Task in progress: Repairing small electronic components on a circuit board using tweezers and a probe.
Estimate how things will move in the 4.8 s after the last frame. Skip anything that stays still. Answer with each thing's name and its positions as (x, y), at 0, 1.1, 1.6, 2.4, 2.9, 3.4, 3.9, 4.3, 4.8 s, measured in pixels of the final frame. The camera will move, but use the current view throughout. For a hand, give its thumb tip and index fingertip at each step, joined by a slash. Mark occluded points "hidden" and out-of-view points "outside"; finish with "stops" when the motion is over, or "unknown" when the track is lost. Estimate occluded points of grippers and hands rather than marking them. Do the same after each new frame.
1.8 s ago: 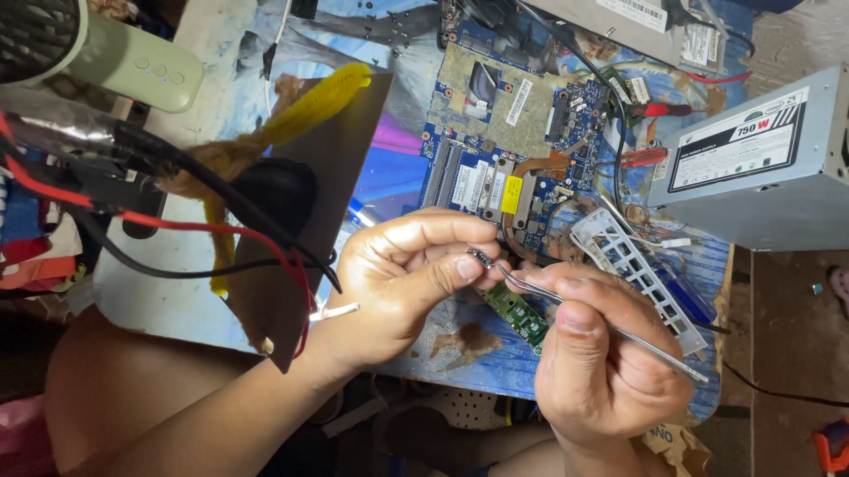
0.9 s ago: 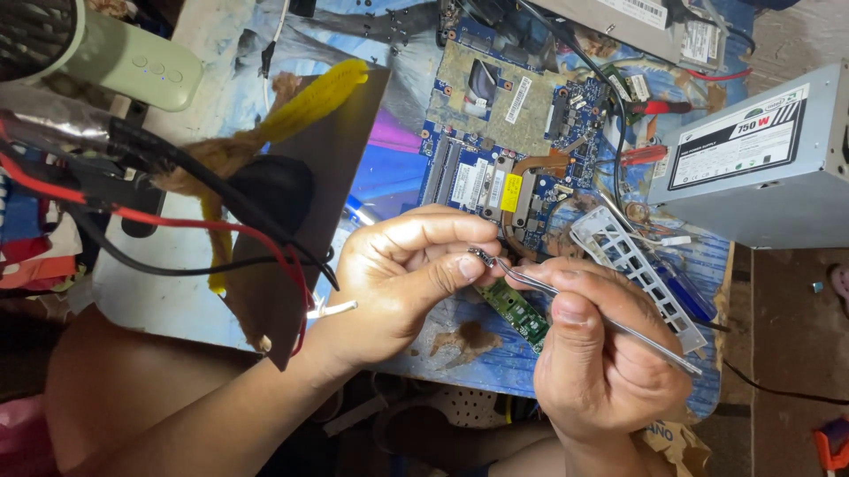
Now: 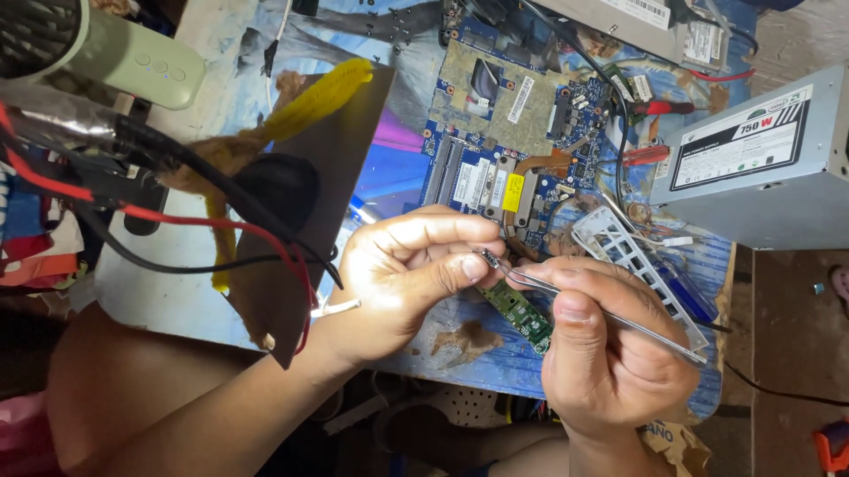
curved metal tweezers: (601, 311) (599, 310) (597, 309) (591, 312) (590, 313) (594, 307) (625, 314) (618, 309) (607, 307)
right hand: (576, 292)/(564, 274) (576, 288)/(563, 276) (575, 285)/(555, 272) (564, 286)/(547, 275) (563, 285)/(550, 275) (569, 288)/(553, 275) (598, 308)/(587, 286) (579, 287)/(611, 281) (573, 288)/(597, 280)

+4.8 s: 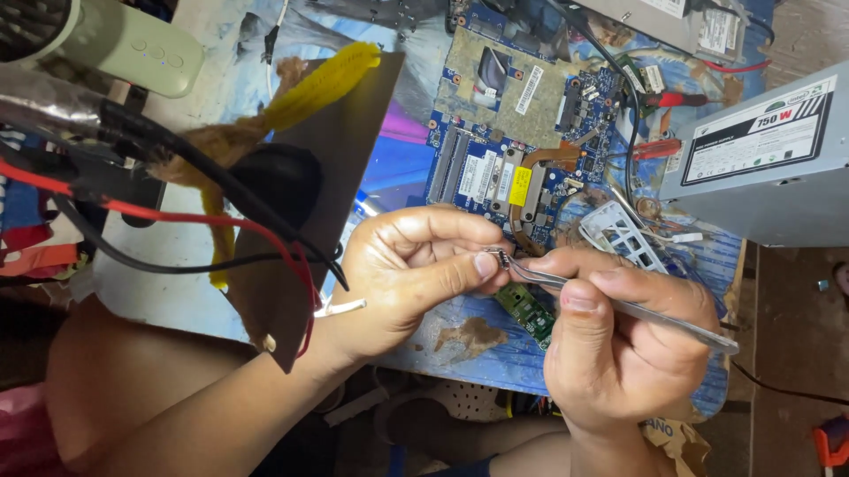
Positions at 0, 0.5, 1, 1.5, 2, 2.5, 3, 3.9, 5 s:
right hand: (584, 286)/(609, 278) (588, 285)/(611, 277) (580, 284)/(604, 281) (574, 285)/(597, 282) (571, 284)/(599, 280) (572, 285)/(592, 284) (585, 285)/(603, 278) stops

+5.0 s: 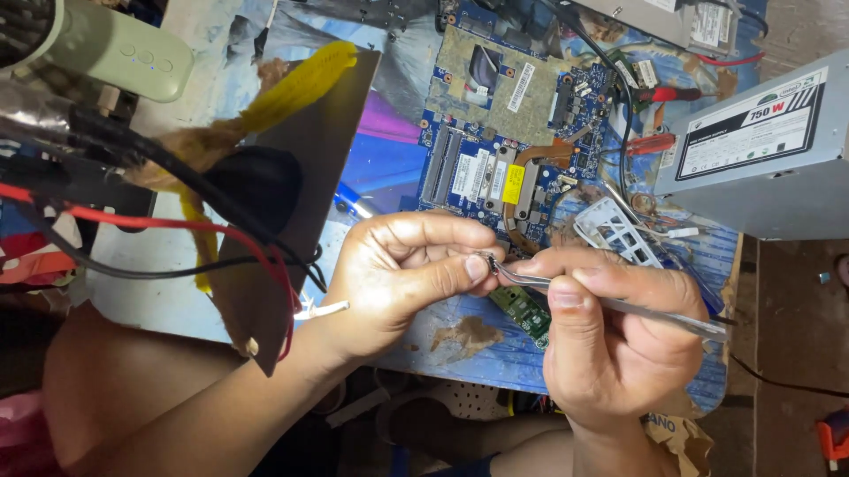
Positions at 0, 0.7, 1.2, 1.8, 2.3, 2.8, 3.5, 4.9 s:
right hand: (571, 284)/(592, 273) (571, 280)/(594, 270) (566, 282)/(590, 278) (560, 282)/(585, 281) (554, 283)/(580, 282) (569, 284)/(592, 274) stops

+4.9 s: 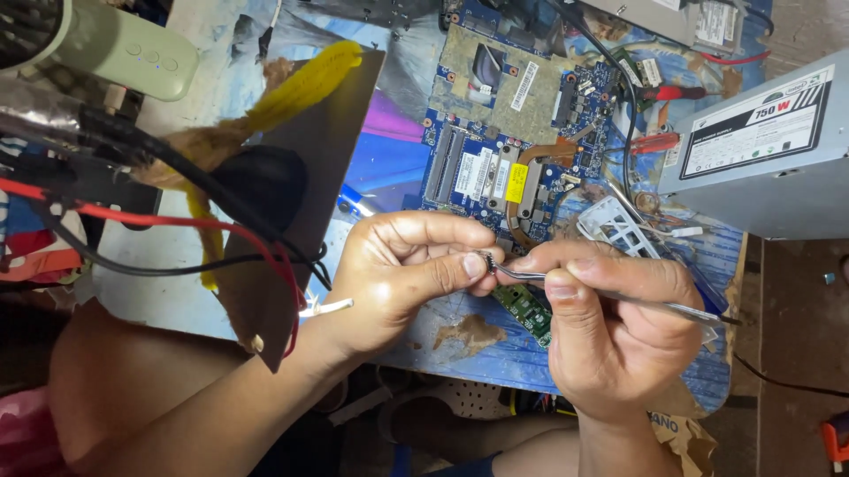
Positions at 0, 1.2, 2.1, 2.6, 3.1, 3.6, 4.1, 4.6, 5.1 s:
curved metal tweezers: (608, 294) (601, 298) (599, 297) (600, 297) (596, 300) (596, 300) (593, 304) (587, 310) (587, 325)
left hand: (481, 272)/(490, 239) (478, 264)/(483, 229) (476, 264)/(480, 232) (476, 263)/(480, 233) (472, 263)/(476, 231) (475, 265)/(477, 234) (474, 264)/(475, 234) (474, 266)/(472, 235) (480, 268)/(480, 241)
right hand: (567, 278)/(588, 271) (561, 280)/(584, 274) (564, 280)/(587, 276) (565, 280)/(591, 275) (555, 279)/(585, 278) (556, 277)/(580, 279) (549, 278)/(575, 280) (543, 286)/(568, 288) (539, 295)/(557, 296)

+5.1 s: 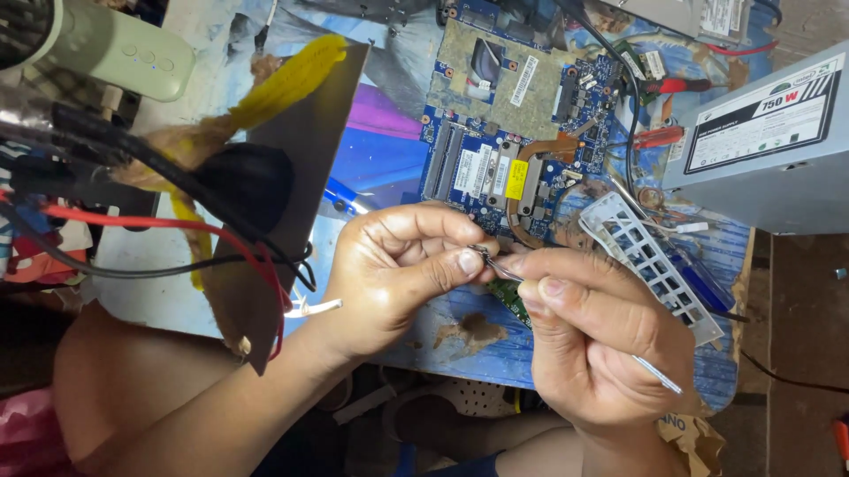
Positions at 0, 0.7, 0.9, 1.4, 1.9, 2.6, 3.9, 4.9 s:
curved metal tweezers: (584, 323) (602, 299) (590, 303) (591, 305) (589, 309) (579, 313) (563, 326) (578, 280)
small black connector: (479, 250) (480, 245) (478, 243) (477, 246) (477, 246) (473, 246) (489, 253) (499, 280)
left hand: (476, 266)/(477, 238) (474, 260)/(475, 230) (470, 257)/(472, 227) (470, 260)/(471, 232) (470, 259)/(474, 233) (466, 260)/(469, 231) (479, 274)/(479, 236) (499, 292)/(508, 259)
right hand: (535, 293)/(553, 294) (521, 273)/(554, 274) (513, 274)/(548, 278) (516, 275)/(550, 279) (515, 273)/(554, 282) (507, 275)/(548, 284) (506, 281)/(515, 250) (521, 275)/(510, 255)

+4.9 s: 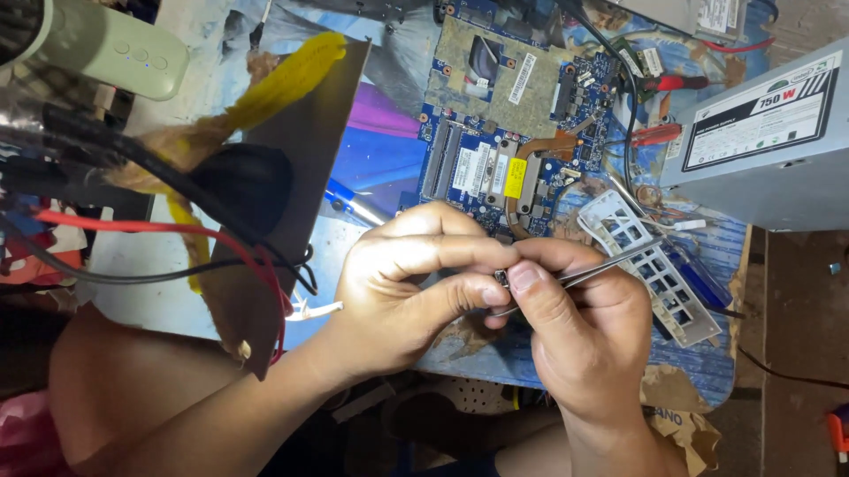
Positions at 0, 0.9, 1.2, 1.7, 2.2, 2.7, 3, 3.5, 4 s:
curved metal tweezers: (580, 277) (585, 285) (586, 285) (606, 288) (647, 323) (618, 297) (613, 294) (608, 290) (606, 288)
left hand: (502, 290)/(510, 256) (509, 293)/(495, 272) (507, 296)/(494, 272) (509, 291)/(496, 270) (496, 281)/(505, 261) (495, 277)/(505, 266) (491, 271)/(506, 261) (495, 271)/(506, 263) (494, 275)/(504, 267)
right hand: (523, 272)/(512, 253) (527, 282)/(514, 258) (526, 281)/(514, 260) (541, 284)/(533, 258) (548, 327)/(572, 299) (537, 309)/(554, 290) (542, 302)/(553, 289) (538, 298)/(549, 285) (539, 302)/(548, 285)

